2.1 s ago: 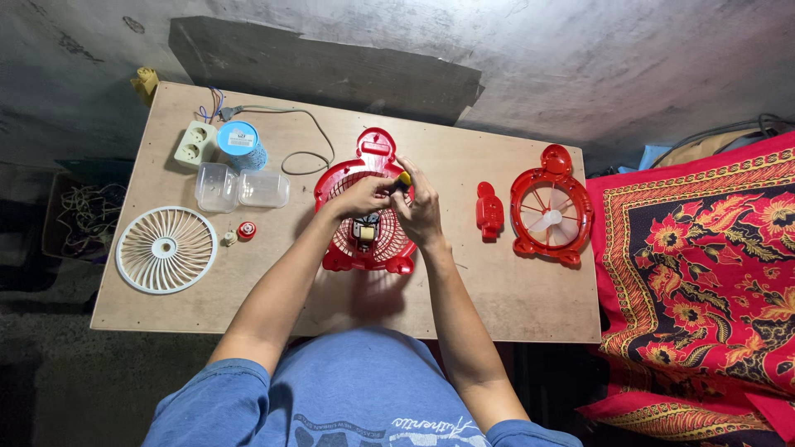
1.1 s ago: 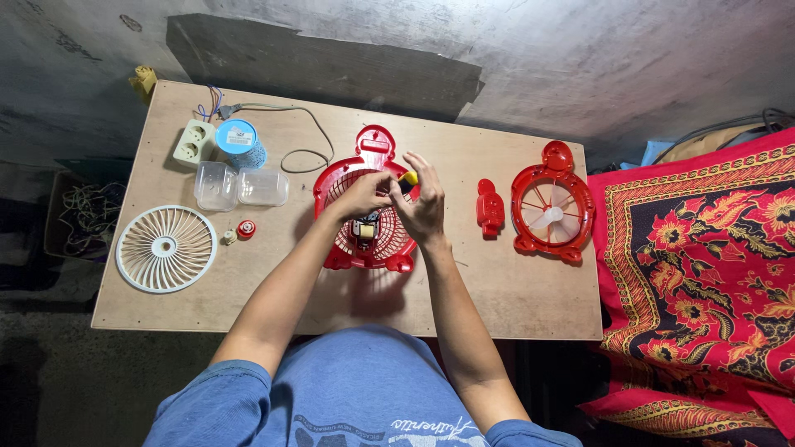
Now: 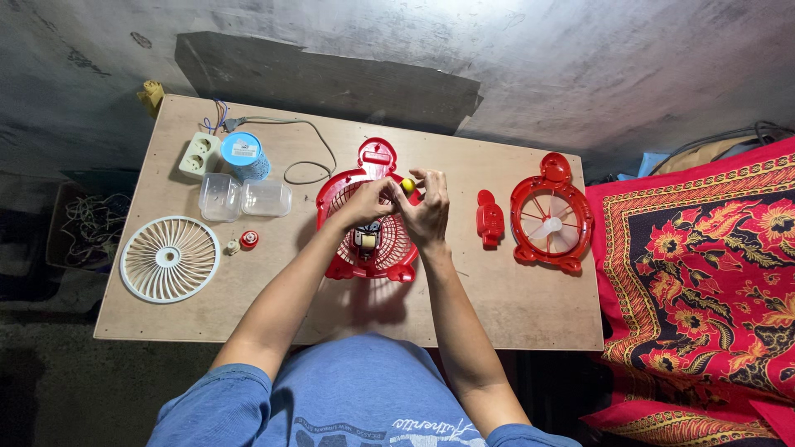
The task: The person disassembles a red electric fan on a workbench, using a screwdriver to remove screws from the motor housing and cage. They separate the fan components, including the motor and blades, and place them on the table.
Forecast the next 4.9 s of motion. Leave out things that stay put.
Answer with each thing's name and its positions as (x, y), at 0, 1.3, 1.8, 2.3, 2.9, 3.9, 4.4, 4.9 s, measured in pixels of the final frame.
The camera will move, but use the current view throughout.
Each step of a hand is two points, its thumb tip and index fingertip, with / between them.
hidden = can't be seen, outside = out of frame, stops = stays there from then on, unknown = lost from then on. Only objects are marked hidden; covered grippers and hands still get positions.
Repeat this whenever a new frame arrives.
yellow and black screwdriver: (399, 194) (403, 190) (401, 198) (404, 192) (401, 193) (407, 179) (387, 187) (381, 187)
left hand: (393, 208)/(396, 194) (398, 207)/(403, 179) (396, 210)/(398, 199) (395, 215)/(399, 184) (397, 206)/(394, 197) (373, 217)/(381, 203) (369, 219)/(371, 215) (368, 219)/(371, 217)
right hand: (393, 184)/(411, 172) (404, 185)/(407, 173) (393, 182)/(410, 163) (405, 187)/(411, 165) (393, 192)/(419, 177) (407, 183)/(425, 170) (386, 192)/(396, 175) (378, 192)/(391, 166)

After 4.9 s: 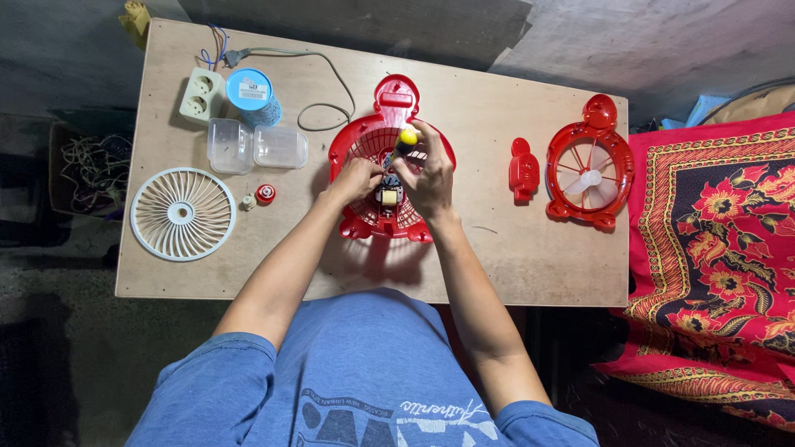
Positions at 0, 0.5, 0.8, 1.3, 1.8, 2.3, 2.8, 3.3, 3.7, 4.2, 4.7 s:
yellow and black screwdriver: (401, 148) (395, 160) (381, 166) (383, 175) (400, 165) (387, 179) (403, 166) (388, 174) (381, 176) (382, 172) (380, 168)
left hand: (382, 177)/(385, 175) (375, 183)/(384, 173) (374, 186)/(385, 176) (375, 187)/(372, 182) (351, 157)/(339, 148) (351, 157)/(343, 146) (353, 158)/(344, 146) (355, 157)/(342, 138) (358, 157)/(343, 138) (349, 165)/(348, 132) (377, 184)/(377, 172)
right hand: (398, 153)/(413, 123) (393, 151)/(399, 159) (385, 155)/(390, 164) (383, 171)/(390, 175) (408, 171)/(409, 173) (392, 185)/(410, 189) (406, 168)/(413, 175) (393, 174)/(406, 179) (374, 169)/(383, 168) (377, 168)/(380, 159) (379, 169)/(381, 154)

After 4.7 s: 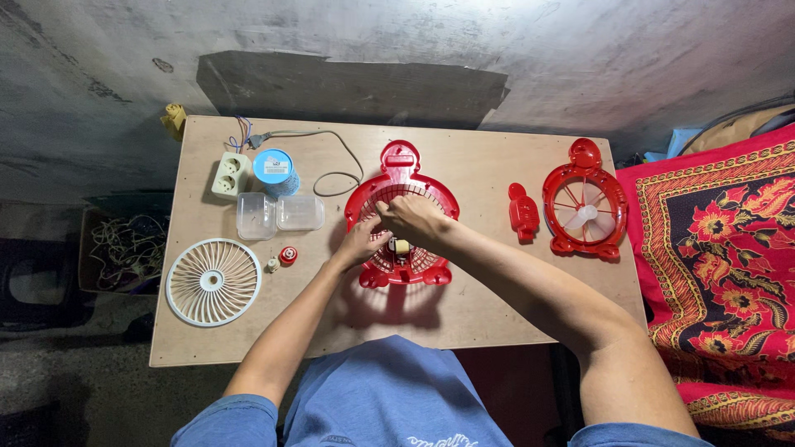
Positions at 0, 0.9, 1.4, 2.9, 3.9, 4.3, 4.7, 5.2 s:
yellow and black screwdriver: (393, 220) (400, 220) (407, 220) (412, 210) stops
left hand: (390, 234)/(389, 223) (396, 229)/(398, 222) (364, 221)/(345, 194) (362, 217)/(352, 184) stops
right hand: (391, 220)/(392, 207) (388, 216)/(403, 210) (405, 222)/(405, 202) (401, 206)/(411, 191) (400, 209)/(401, 194) (402, 207)/(415, 182) (391, 210)/(399, 191) (400, 208)/(400, 189)

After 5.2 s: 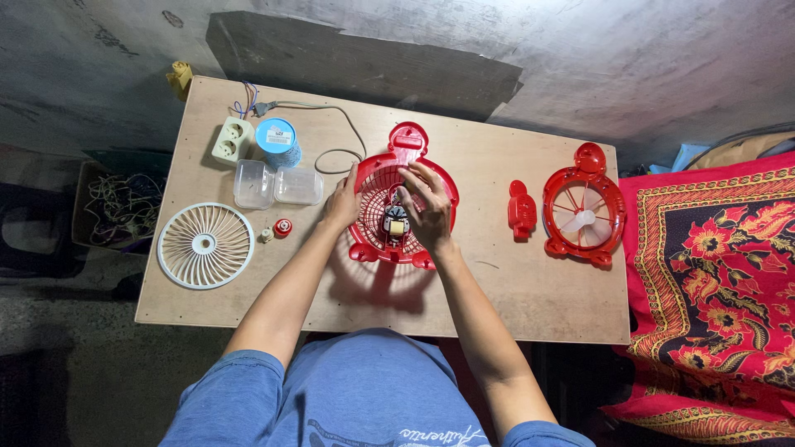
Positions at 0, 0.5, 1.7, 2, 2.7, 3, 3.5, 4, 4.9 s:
left hand: (360, 195)/(351, 161) (361, 196)/(354, 161) (359, 196)/(351, 161) (360, 196)/(352, 161) (359, 195)/(346, 162) (383, 216)/(383, 186) (395, 201)/(396, 199) (405, 212)/(396, 183) (407, 205)/(399, 169)
right hand: (400, 188)/(402, 169) (408, 184)/(406, 161) (403, 181)/(407, 189) (402, 201)/(405, 184) (393, 202)/(410, 176) (401, 181)/(403, 176) (395, 186)/(393, 175) (395, 180)/(402, 176) (395, 180)/(407, 176)

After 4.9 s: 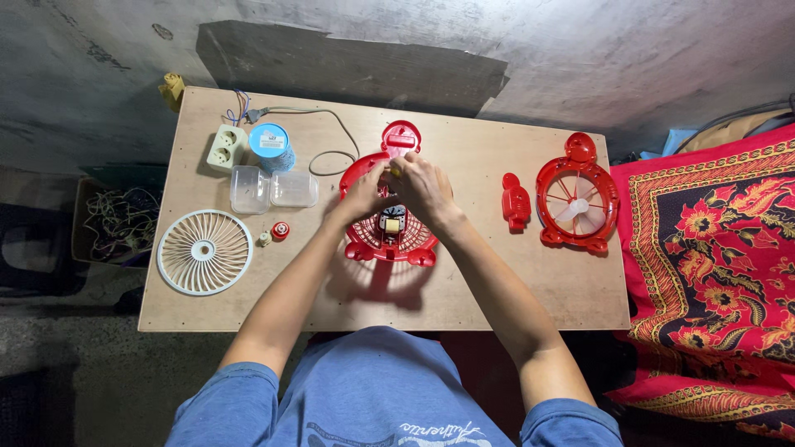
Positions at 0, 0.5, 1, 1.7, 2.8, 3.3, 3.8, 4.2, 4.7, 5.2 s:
left hand: (401, 202)/(391, 167) (396, 184)/(390, 172) (397, 193)/(399, 156) (401, 186)/(395, 168) (397, 195)/(400, 167) (399, 182)/(394, 169) (396, 186)/(402, 170) (401, 196)/(401, 167) (399, 188)/(396, 176) (390, 196)/(405, 169)
right hand: (387, 177)/(398, 172) (387, 176)/(395, 150) (388, 177)/(388, 156) (390, 170)/(402, 162) (393, 185)/(395, 149) (386, 175)/(400, 165) (391, 176)/(399, 150) (391, 174)/(396, 161) (389, 173)/(405, 152) (391, 180)/(393, 154)

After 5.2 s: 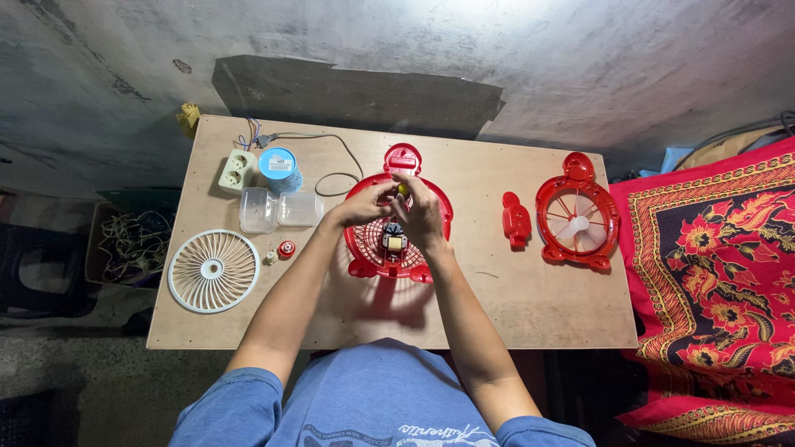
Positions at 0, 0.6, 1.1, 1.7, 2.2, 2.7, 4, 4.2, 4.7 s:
left hand: (394, 212)/(408, 187) (404, 212)/(402, 186) (402, 206)/(399, 190) (401, 205)/(408, 184) (403, 205)/(396, 187) (394, 205)/(407, 191) (405, 203)/(391, 188) (406, 205)/(393, 186) (397, 203)/(404, 189)

